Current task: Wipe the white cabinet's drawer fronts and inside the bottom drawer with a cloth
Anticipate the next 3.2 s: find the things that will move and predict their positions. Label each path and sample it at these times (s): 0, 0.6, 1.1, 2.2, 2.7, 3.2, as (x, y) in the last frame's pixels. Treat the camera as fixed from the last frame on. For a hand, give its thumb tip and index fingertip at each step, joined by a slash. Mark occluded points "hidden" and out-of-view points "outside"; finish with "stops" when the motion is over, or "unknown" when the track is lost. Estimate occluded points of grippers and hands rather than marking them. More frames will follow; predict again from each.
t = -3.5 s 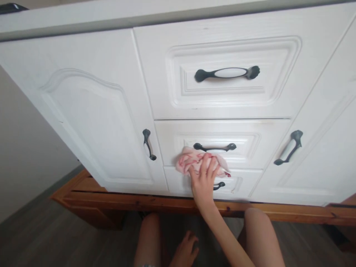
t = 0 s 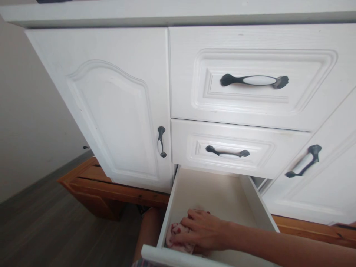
pink and red cloth: (182, 235) (200, 216) (201, 176) (234, 195) (244, 250) (199, 241)
white bottom drawer with black handle: hidden (213, 221) (209, 221) hidden hidden (216, 230)
right hand: (186, 249)/(174, 242) (205, 218)/(194, 213) (204, 181)/(195, 173) (247, 209)/(231, 193) (252, 250)/(240, 247) (208, 251)/(203, 248)

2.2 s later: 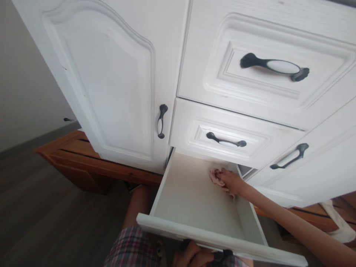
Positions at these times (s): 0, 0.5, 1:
pink and red cloth: (220, 180) (222, 223) (186, 214)
right hand: (230, 192)/(218, 178) (229, 223)/(219, 220) (194, 222)/(189, 220)

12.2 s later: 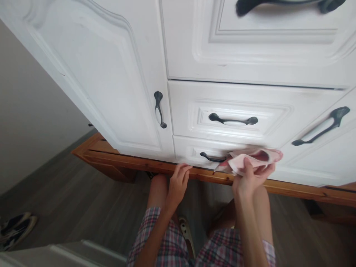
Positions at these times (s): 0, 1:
pink and red cloth: (250, 159) (251, 174)
left hand: (186, 172)/(192, 168) (178, 191)/(183, 193)
right hand: (249, 160)/(276, 153) (229, 170)/(229, 166)

